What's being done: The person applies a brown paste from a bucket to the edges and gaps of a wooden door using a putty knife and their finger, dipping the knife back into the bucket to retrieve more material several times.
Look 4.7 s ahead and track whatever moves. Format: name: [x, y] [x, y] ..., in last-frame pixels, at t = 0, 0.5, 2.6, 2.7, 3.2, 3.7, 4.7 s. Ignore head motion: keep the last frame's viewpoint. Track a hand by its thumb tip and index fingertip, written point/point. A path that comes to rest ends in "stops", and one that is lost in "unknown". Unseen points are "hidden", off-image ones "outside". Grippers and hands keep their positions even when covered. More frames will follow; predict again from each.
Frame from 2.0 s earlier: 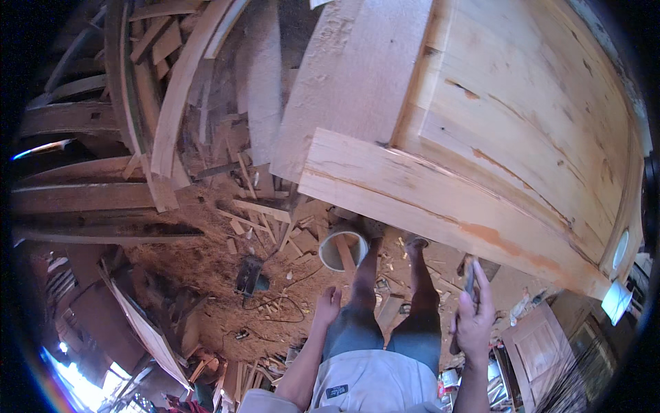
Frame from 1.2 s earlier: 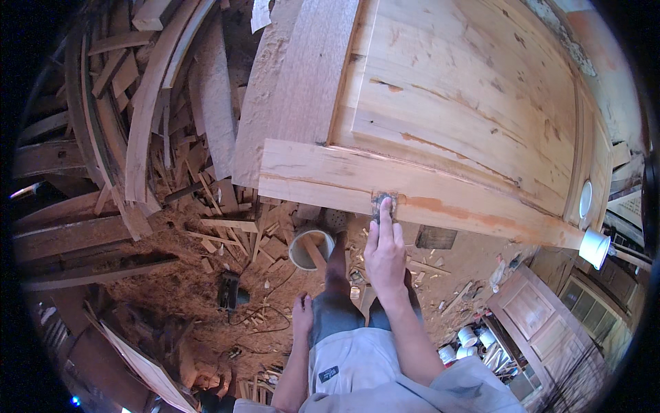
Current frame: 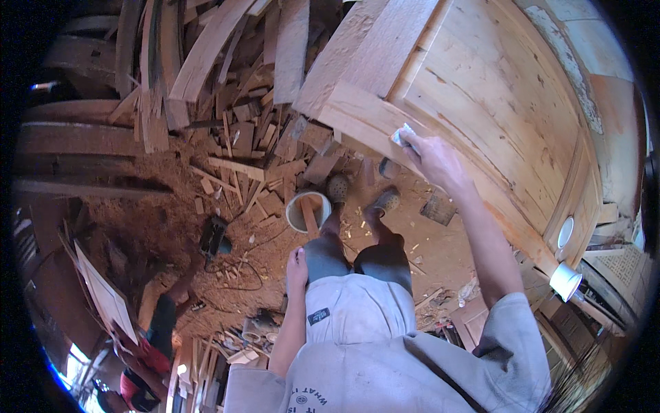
metal putty knife: [415, 147] [463, 184] [419, 158] [435, 166] [383, 148] [375, 146] [350, 153]
left hand: [300, 250]/[300, 250] [301, 253]/[303, 250] [282, 253]/[281, 248] [280, 257]/[280, 251] [280, 272]/[281, 268] [282, 266]/[280, 261] [276, 283]/[276, 279]
right hand: [412, 147]/[409, 135] [454, 183]/[450, 174] [415, 158]/[414, 153] [431, 166]/[428, 159] [377, 149]/[385, 128] [368, 148]/[376, 127] [347, 155]/[354, 135]

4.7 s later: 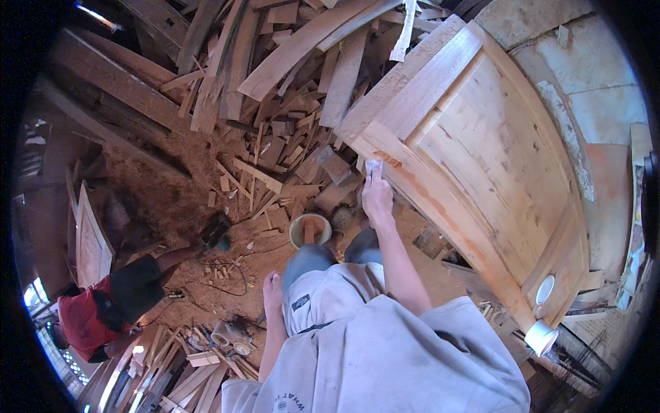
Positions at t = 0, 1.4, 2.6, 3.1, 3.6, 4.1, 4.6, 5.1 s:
metal putty knife: [374, 178] [386, 168] [431, 195] [430, 334] [464, 338] [504, 314] [475, 330] [510, 327]
left hand: [275, 275]/[275, 273] [279, 287]/[278, 283] [289, 282]/[292, 282] [286, 218]/[287, 221] [351, 240]/[346, 237] [400, 323]/[393, 314] [433, 313]/[428, 304] [445, 289]/[438, 286]
right hand: [372, 178]/[380, 165] [382, 169]/[389, 153] [426, 195]/[429, 195] [440, 325]/[434, 323] [474, 345]/[470, 343] [507, 316]/[501, 314] [481, 326]/[476, 326] [513, 325]/[510, 323]

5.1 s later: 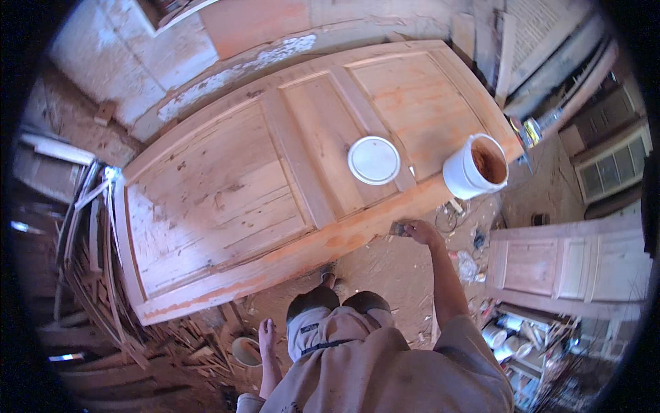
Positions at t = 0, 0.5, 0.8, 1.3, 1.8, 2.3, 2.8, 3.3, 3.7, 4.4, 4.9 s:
metal putty knife: [408, 230] [384, 241] [475, 181] [490, 160] hidden hidden hidden [493, 154] [503, 175] [365, 271] [322, 354]
left hand: [269, 320]/[272, 320] [281, 303]/[285, 305] [297, 299]/[303, 298] [377, 267]/[371, 268] [370, 297]/[371, 298] [356, 289]/[354, 290] [357, 295]/[358, 295] [351, 296]/[353, 295] [326, 303]/[330, 304] [331, 350]/[333, 351] [323, 398]/[326, 396]
right hand: [404, 227]/[406, 226] [386, 236]/[388, 242] [478, 184]/[472, 181] [499, 166]/[492, 158] [479, 153]/[479, 156] [480, 158]/[479, 160] [475, 157]/[474, 157] [501, 153]/[503, 166] [501, 173]/[501, 175] [365, 271]/[360, 255] [319, 345]/[313, 350]

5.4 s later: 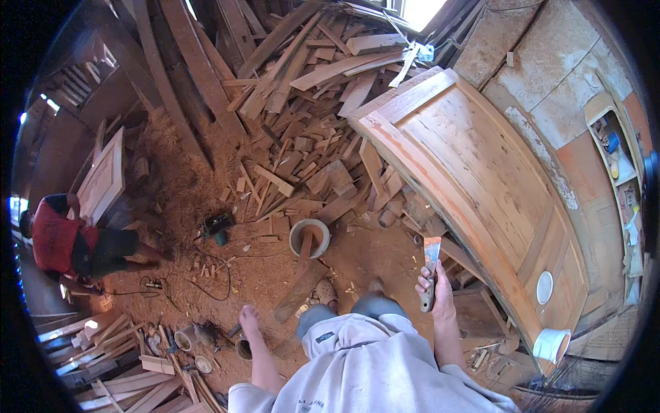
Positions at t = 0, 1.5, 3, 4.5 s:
metal putty knife: [430, 273] [380, 131] [392, 117] [400, 122]
left hand: [243, 308]/[248, 309] [315, 250]/[315, 253] [327, 265]/[327, 268] [328, 263]/[328, 267]
right hand: [438, 260]/[429, 265] [380, 134]/[376, 128] [391, 118]/[385, 118] [398, 122]/[398, 122]

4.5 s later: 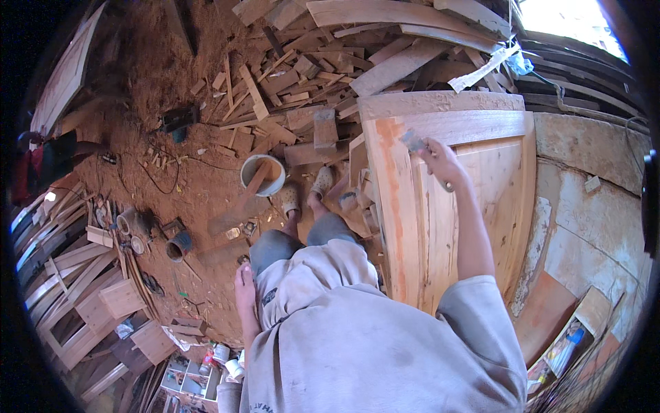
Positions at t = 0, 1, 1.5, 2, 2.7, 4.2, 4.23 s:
metal putty knife: [423, 153] [427, 124] [394, 131] [425, 184] [421, 156] [427, 203] [431, 198]
right hand: [419, 154]/[421, 148] [411, 123]/[421, 117] [395, 140]/[394, 130] [421, 185]/[421, 180] [405, 160]/[416, 157] [425, 204]/[422, 195] [429, 200]/[426, 192]

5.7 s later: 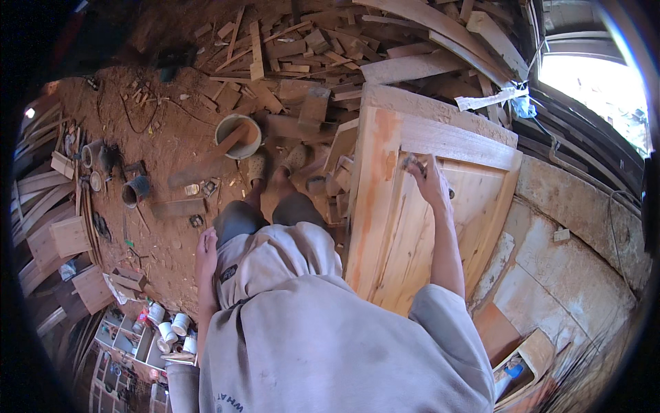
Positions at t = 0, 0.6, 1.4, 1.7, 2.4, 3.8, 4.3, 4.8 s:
metal putty knife: [421, 169] [395, 179] [415, 162] [419, 164] [394, 194] [322, 310] [320, 340] [294, 353]
left hand: [211, 236]/[213, 230] [215, 235]/[217, 231] [206, 234]/[208, 229] [212, 234]/[213, 229] [212, 222]/[216, 219] [208, 172]/[209, 170] [222, 219]/[217, 213] [276, 244]/[275, 232]
right hand: [411, 167]/[420, 158] [392, 184]/[391, 175] [399, 159]/[411, 163] [407, 159]/[418, 161] [389, 195]/[389, 190] [344, 312]/[335, 300] [335, 341]/[330, 331] [306, 358]/[306, 351]

